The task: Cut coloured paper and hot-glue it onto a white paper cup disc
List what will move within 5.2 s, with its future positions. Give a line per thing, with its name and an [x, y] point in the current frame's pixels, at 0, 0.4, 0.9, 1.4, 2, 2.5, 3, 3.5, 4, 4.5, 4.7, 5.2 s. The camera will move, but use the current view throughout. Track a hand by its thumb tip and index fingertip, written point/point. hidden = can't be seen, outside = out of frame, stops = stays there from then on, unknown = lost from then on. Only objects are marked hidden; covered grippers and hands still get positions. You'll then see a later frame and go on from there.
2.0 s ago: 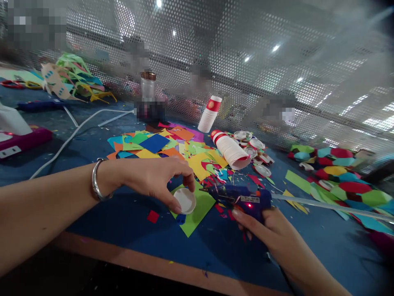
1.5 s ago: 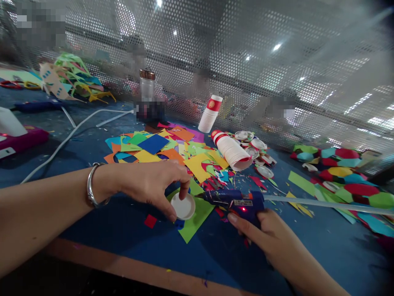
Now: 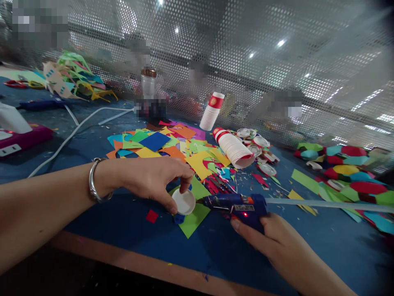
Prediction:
blue hot glue gun: [241, 206] [244, 214] [245, 219] [246, 223] [252, 225] [270, 211] [278, 209] [275, 208] stops
left hand: [178, 213]/[183, 194] [177, 214]/[183, 193] [177, 215]/[181, 193] [177, 215]/[181, 192] [178, 215]/[180, 192] [175, 214]/[184, 191] [186, 239]/[183, 183] [167, 202]/[161, 197] [165, 200]/[164, 195] [164, 196]/[164, 195] [170, 190]/[170, 186] [167, 201]/[165, 197]
right hand: [232, 217]/[243, 239] [240, 241]/[238, 238] [266, 251]/[231, 238] [266, 253]/[230, 242] [249, 254]/[236, 245] [251, 221]/[258, 252] [258, 220]/[266, 246] [254, 220]/[263, 247] stops

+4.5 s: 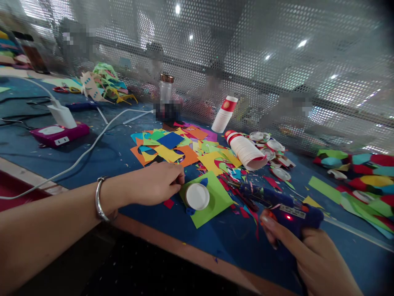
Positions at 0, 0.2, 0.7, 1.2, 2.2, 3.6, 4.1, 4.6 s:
blue hot glue gun: [285, 208] [285, 208] [284, 208] [285, 208] [274, 213] [253, 218] [250, 211] [252, 209]
white paper cup disc: [198, 197] [198, 196] [198, 197] [195, 187] [191, 196] stops
light green paper sheet: [208, 201] [207, 202] [208, 204] [201, 197] [181, 211] stops
left hand: [180, 187]/[179, 187] [185, 182]/[185, 179] [183, 191]/[180, 189] [189, 176]/[187, 174] [201, 174]/[204, 170] [196, 206]/[190, 189] [195, 206]/[190, 189] [192, 204]/[191, 187]
right hand: [264, 218]/[272, 244] [264, 219]/[272, 244] [263, 218]/[270, 244] [262, 219]/[273, 247] [252, 225]/[258, 247] [258, 239]/[242, 233] [240, 223]/[246, 241] [241, 220]/[249, 241]

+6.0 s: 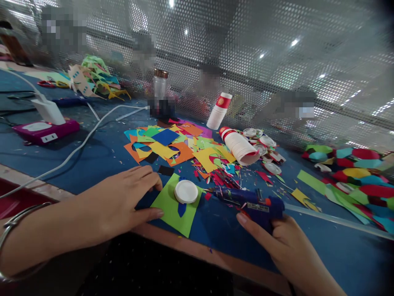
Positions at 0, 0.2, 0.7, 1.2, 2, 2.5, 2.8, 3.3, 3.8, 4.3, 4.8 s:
blue hot glue gun: [254, 206] [253, 204] [257, 206] [257, 206] [255, 206] [247, 214] [240, 220] [233, 219] [232, 221] [235, 222] [241, 220]
light green paper sheet: [176, 205] [176, 205] [176, 205] [178, 190] [180, 194] [176, 189] stops
left hand: [161, 211]/[159, 196] [161, 209]/[157, 200] [186, 226]/[178, 175] [184, 242]/[196, 232] [176, 237]/[182, 240] [154, 197]/[162, 203] [179, 184]/[187, 175] [182, 194]/[192, 185] [182, 195]/[192, 183] [182, 194]/[181, 186] [183, 193]/[180, 187]
right hand: [239, 216]/[237, 227] [237, 215]/[234, 223] [242, 218]/[240, 230] [241, 218]/[243, 235] [240, 218]/[242, 236] [233, 223]/[230, 227] [234, 229]/[225, 225] [229, 230]/[217, 229] [229, 230]/[218, 235] [232, 228]/[223, 235] [246, 241]/[226, 236]

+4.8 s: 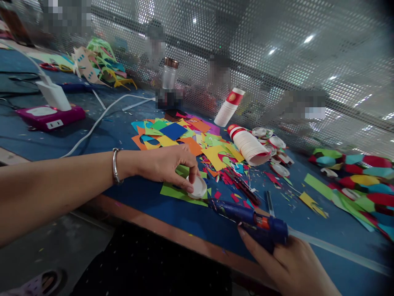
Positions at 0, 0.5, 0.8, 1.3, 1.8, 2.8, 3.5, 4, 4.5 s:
blue hot glue gun: [254, 222] [254, 216] [254, 212] [251, 205] [259, 202] [239, 227] [235, 226] [248, 224] [260, 221]
left hand: [195, 192]/[191, 185] [195, 191]/[191, 184] [194, 192]/[192, 184] [195, 192]/[192, 184] [194, 192]/[193, 183] [194, 186]/[202, 187] [193, 187]/[200, 188] [194, 187]/[201, 185] [195, 186]/[204, 175]
right hand: [258, 244]/[237, 237] [257, 232]/[240, 229] [252, 221]/[243, 235] [245, 211]/[238, 222] [243, 211]/[244, 227] [237, 230]/[228, 238] [235, 230]/[229, 241] unknown

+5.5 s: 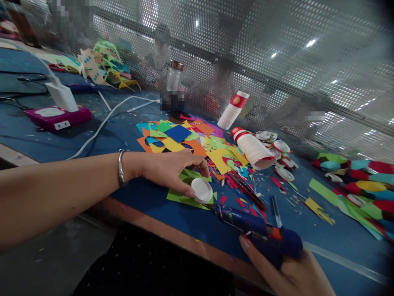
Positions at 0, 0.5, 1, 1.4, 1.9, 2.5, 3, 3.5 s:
blue hot glue gun: [260, 230] [255, 230] [260, 231] [272, 228] [268, 224] [285, 218] [289, 197] [283, 202]
white paper cup disc: [201, 190] [202, 190] [203, 190] [201, 190] [200, 189] [202, 165] [202, 182] [200, 184]
light green paper sheet: [188, 191] [188, 191] [188, 191] [190, 188] [195, 191] [198, 168] [199, 184] [194, 187]
left hand: [196, 198]/[207, 177] [200, 202]/[208, 179] [200, 199]/[208, 180] [199, 195]/[212, 174] [196, 198]/[212, 177] [203, 178]/[215, 151] [206, 195]/[212, 168] [206, 181]/[208, 168]
right hand: [255, 251]/[239, 243] [253, 247]/[238, 240] [255, 248]/[242, 242] [260, 248]/[246, 242] [251, 228]/[247, 237] [263, 228]/[273, 260] [276, 196]/[281, 219] [290, 157]/[294, 161]

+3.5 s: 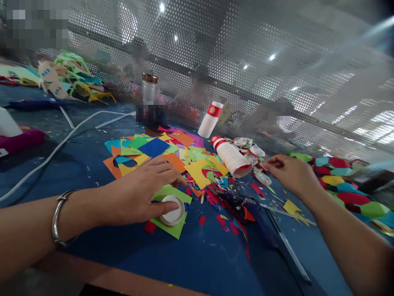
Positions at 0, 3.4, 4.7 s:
white paper cup disc: [172, 210] [174, 211] [200, 196]
light green paper sheet: [169, 210] [168, 212] [211, 177]
left hand: [178, 206]/[181, 189] [171, 230]/[174, 196] [194, 198]/[212, 196]
right hand: [263, 164]/[267, 167] [254, 181]/[254, 185] [219, 198]/[221, 207]

